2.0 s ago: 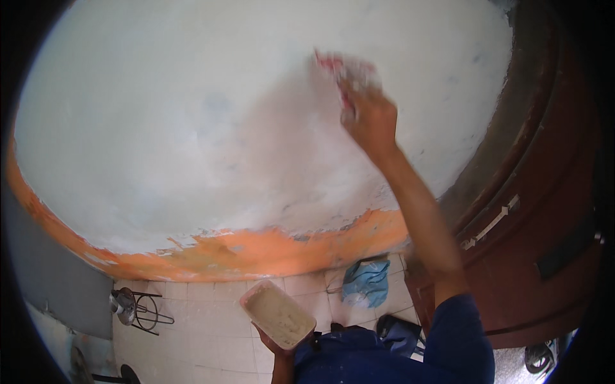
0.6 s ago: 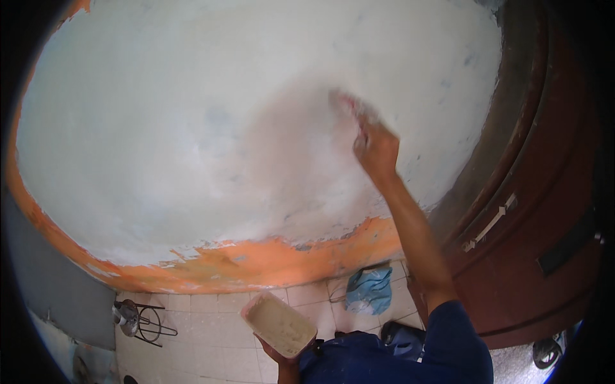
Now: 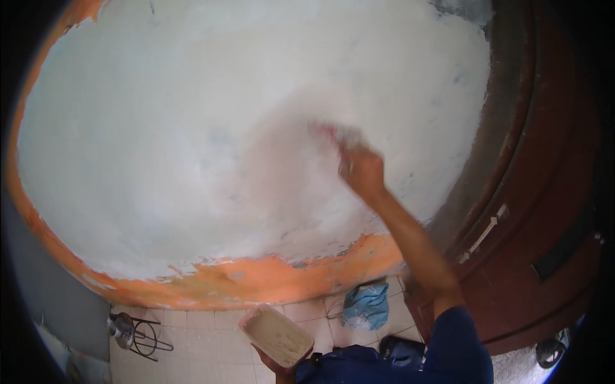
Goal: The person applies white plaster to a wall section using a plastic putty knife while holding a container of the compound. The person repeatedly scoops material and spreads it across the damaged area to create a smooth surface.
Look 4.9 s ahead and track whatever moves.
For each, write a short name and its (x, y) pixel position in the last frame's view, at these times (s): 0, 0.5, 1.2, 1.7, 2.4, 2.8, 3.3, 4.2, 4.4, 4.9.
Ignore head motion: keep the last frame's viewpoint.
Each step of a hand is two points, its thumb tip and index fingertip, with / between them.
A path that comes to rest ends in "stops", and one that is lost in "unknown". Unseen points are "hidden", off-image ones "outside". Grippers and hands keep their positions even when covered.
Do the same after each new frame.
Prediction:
red plastic putty knife: (336, 136) (328, 187) (341, 105) (351, 44) (363, 42) (335, 222) (360, 297) (334, 318) (334, 319) (350, 318)
rectangular plastic plaster container: (277, 336) (282, 336) (290, 333) (289, 332) (286, 336) (285, 339) (319, 319) (336, 329) stops
left hand: (284, 345)/(265, 326) (263, 347)/(270, 325) (259, 338)/(273, 320) (260, 338)/(274, 320) (261, 342)/(274, 325) (259, 342)/(272, 325) (287, 322)/(306, 304) (302, 322)/(319, 307) (301, 322)/(318, 305) (294, 324)/(317, 309)
right hand: (343, 160)/(332, 141) (334, 204)/(325, 195) (338, 136)/(329, 116) (354, 76)/(344, 57) (365, 74)/(356, 59) (350, 234)/(338, 223) (372, 296)/(368, 285) (335, 317)/(339, 294) (338, 318)/(341, 297) (353, 323)/(358, 297)

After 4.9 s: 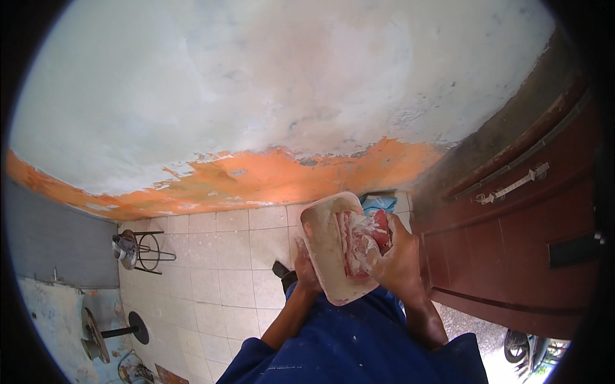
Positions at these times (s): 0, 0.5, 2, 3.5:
red plastic putty knife: (363, 241) (352, 241) (330, 240) (384, 201)
right hand: (367, 248)/(377, 215) (355, 248)/(366, 217) (338, 243)/(342, 225) (398, 210)/(396, 189)

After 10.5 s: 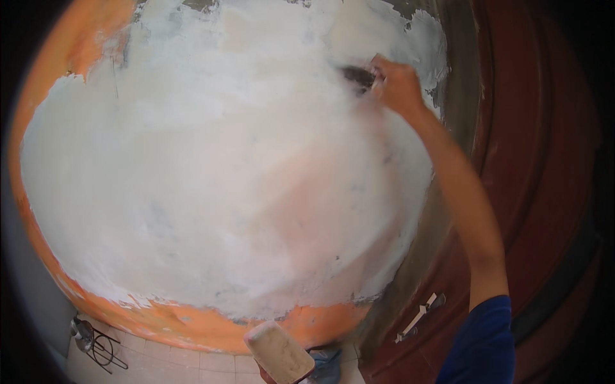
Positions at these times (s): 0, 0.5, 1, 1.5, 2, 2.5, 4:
red plastic putty knife: (376, 75) (330, 93) (368, 38) (386, 29) (375, 64) (334, 93) (382, 41)
right hand: (374, 81)/(370, 69) (338, 114)/(332, 99) (362, 61)/(355, 46) (390, 45)/(386, 33) (372, 66)/(366, 50) (352, 95)/(345, 82) (394, 66)/(388, 52)

